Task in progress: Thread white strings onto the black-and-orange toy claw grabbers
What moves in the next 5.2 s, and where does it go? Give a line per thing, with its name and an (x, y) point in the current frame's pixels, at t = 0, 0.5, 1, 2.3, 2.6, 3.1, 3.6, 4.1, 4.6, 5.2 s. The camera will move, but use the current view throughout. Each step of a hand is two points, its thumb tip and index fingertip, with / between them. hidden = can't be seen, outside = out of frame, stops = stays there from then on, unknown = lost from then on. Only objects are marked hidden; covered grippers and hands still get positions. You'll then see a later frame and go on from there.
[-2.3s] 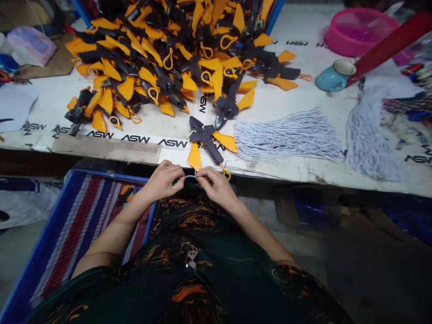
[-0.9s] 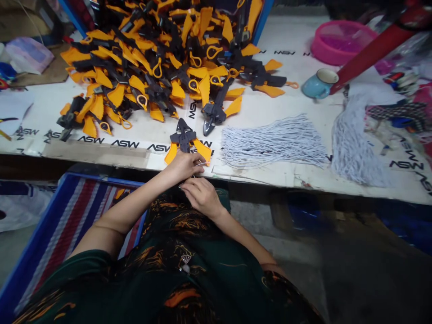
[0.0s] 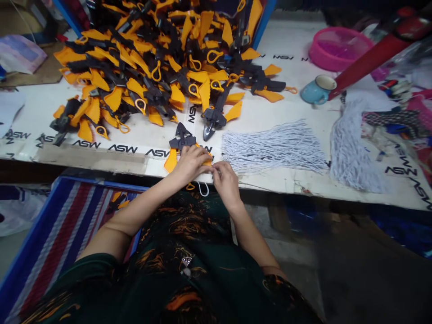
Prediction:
black-and-orange toy claw grabber: (184, 146) (179, 147) stops
white string: (203, 188) (217, 174) (196, 178) (191, 183) (194, 184) (191, 184) (192, 186) (189, 186) (190, 183) (218, 192)
left hand: (212, 164)/(211, 158) (204, 163)/(211, 155) (194, 176)/(195, 186) (192, 182)/(188, 184) (193, 180)/(190, 185) (191, 184)/(189, 184) (188, 183)/(189, 186) (188, 186)/(186, 186) (185, 185)/(186, 187) (187, 171)/(182, 156)
right hand: (213, 167)/(210, 169) (230, 166)/(229, 167) (199, 180)/(198, 180) (195, 183)/(192, 185) (197, 184)/(192, 185) (189, 185)/(193, 188) (192, 187)/(193, 189) (187, 186)/(192, 189) (189, 184)/(194, 189) (229, 173)/(231, 171)

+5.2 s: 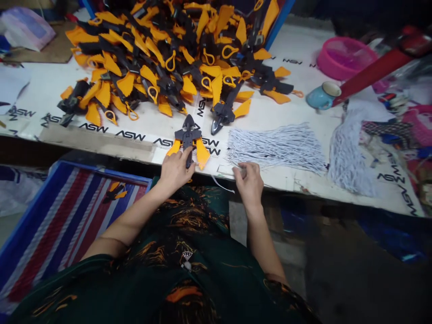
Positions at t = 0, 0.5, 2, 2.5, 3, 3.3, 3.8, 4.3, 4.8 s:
black-and-orange toy claw grabber: (188, 140) (110, 191) hidden hidden hidden (137, 194) stops
black-and-orange toy claw grabber: (224, 111) (224, 111) (189, 156) (190, 158) (201, 143) stops
white string: (221, 185) (145, 210) hidden hidden hidden hidden hidden hidden hidden
white string: hidden (231, 165) (235, 165) (219, 172) (200, 173) (199, 173) (197, 174) (197, 173) (197, 171)
left hand: (193, 162)/(189, 148) (121, 204)/(109, 196) (199, 124)/(201, 122) (198, 140)/(203, 133) (207, 142)/(210, 133) (192, 166)/(191, 165) (197, 178)/(192, 173) (198, 179)/(195, 173) (198, 172)/(196, 175)
right hand: (234, 168)/(235, 166) (241, 165)/(239, 167) (242, 166)/(242, 166) (221, 174)/(218, 174) (208, 176)/(204, 176) (205, 173)/(201, 173) (201, 176)/(197, 175) (200, 175)/(197, 175) (201, 173)/(198, 171)

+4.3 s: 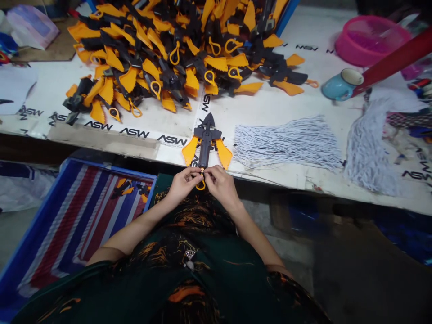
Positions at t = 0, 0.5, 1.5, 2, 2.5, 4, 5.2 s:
white string: (203, 171) (202, 168) (187, 165) (190, 163) (191, 163) (191, 162) (186, 167)
left hand: (203, 177)/(200, 171) (203, 170)/(201, 173) (181, 164)/(182, 166) (190, 164)/(189, 161) (191, 163)/(190, 161) (191, 164)/(191, 160) (184, 169)/(186, 168)
right hand: (206, 173)/(202, 173) (206, 171)/(203, 169) (195, 161)/(193, 162) (194, 158)/(193, 159) (195, 160)/(195, 162) (193, 159)/(193, 161) (185, 170)/(186, 169)

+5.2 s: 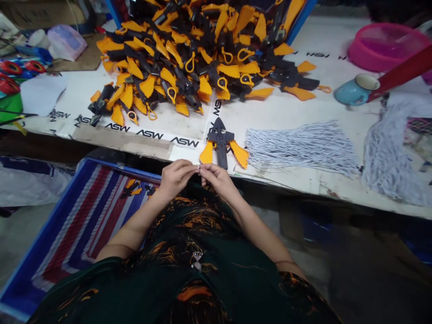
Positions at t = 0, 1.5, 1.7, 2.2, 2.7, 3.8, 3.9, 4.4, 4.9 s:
black-and-orange toy claw grabber: (221, 143) (221, 142) (221, 143) (221, 142) (221, 141) (222, 146) (221, 146) (213, 143) (209, 142)
white string: (199, 167) (202, 170) (201, 170) (199, 174) (198, 170) (196, 176) (197, 173) (219, 179) (241, 175)
left hand: (196, 169)/(198, 168) (199, 170)/(200, 172) (198, 172)/(199, 173) (199, 171)/(197, 175) (194, 173)/(197, 174) (186, 171)/(184, 175) (187, 165)/(185, 163) (219, 171)/(222, 161) (215, 170)/(218, 161)
right hand: (198, 170)/(198, 170) (204, 170)/(204, 173) (203, 172)/(203, 174) (201, 174)/(201, 177) (198, 171)/(199, 173) (209, 181)/(204, 178) (226, 179)/(220, 172) (218, 180)/(212, 174) (246, 181)/(240, 177)

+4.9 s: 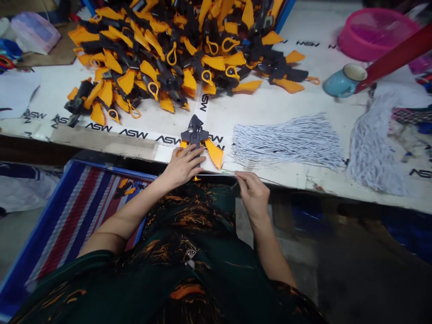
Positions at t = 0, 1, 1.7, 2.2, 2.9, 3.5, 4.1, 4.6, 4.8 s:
white string: (227, 173) (208, 179) (215, 173) (214, 174) (212, 172) (209, 173) (207, 176) (204, 178) (203, 176)
left hand: (202, 168)/(205, 158) (207, 159)/(208, 161) (213, 161)/(210, 164) (219, 159)/(222, 149) (211, 169)/(208, 173) (206, 174)/(208, 172) (209, 172)/(203, 178) (203, 177)/(202, 176) (202, 174)/(202, 176)
right hand: (233, 178)/(227, 174) (221, 185)/(211, 177) (227, 174)/(221, 167) (231, 165)/(228, 166) (214, 172)/(214, 171) (209, 173)/(209, 177) (209, 175)/(205, 178) (203, 178)/(205, 180) (204, 176)/(205, 179)

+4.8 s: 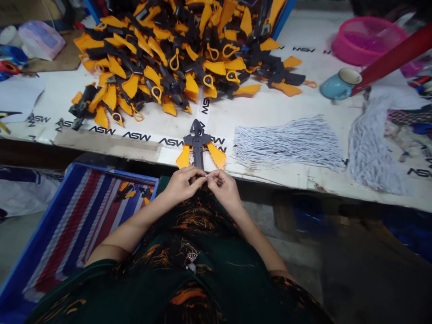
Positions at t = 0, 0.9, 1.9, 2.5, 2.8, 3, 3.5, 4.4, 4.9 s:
black-and-orange toy claw grabber: (198, 143) (194, 145) (196, 144) (122, 190) (142, 207) stops
black-and-orange toy claw grabber: (175, 95) (175, 95) (175, 95) (175, 95) (175, 95) (175, 95) (183, 110) (193, 136) (195, 140)
white string: (207, 177) (203, 175) (208, 174) (160, 199) hidden hidden hidden hidden hidden
white string: hidden hidden hidden hidden (232, 162) (230, 163) (237, 164) (240, 163) (215, 172)
left hand: (205, 175)/(205, 177) (200, 176)/(201, 178) (202, 162)/(197, 154) (127, 203)/(116, 196) (143, 173)/(138, 167) (166, 118)/(163, 119) (187, 126)/(191, 136) (178, 149)/(184, 140) (194, 160)/(193, 159)
right hand: (207, 177)/(208, 180) (203, 177)/(206, 180) (227, 171)/(225, 168) (252, 164)/(249, 165) (244, 161)/(240, 161) (238, 161)/(234, 161) (244, 165)/(242, 165) (247, 162)/(245, 162) (222, 175)/(218, 173)

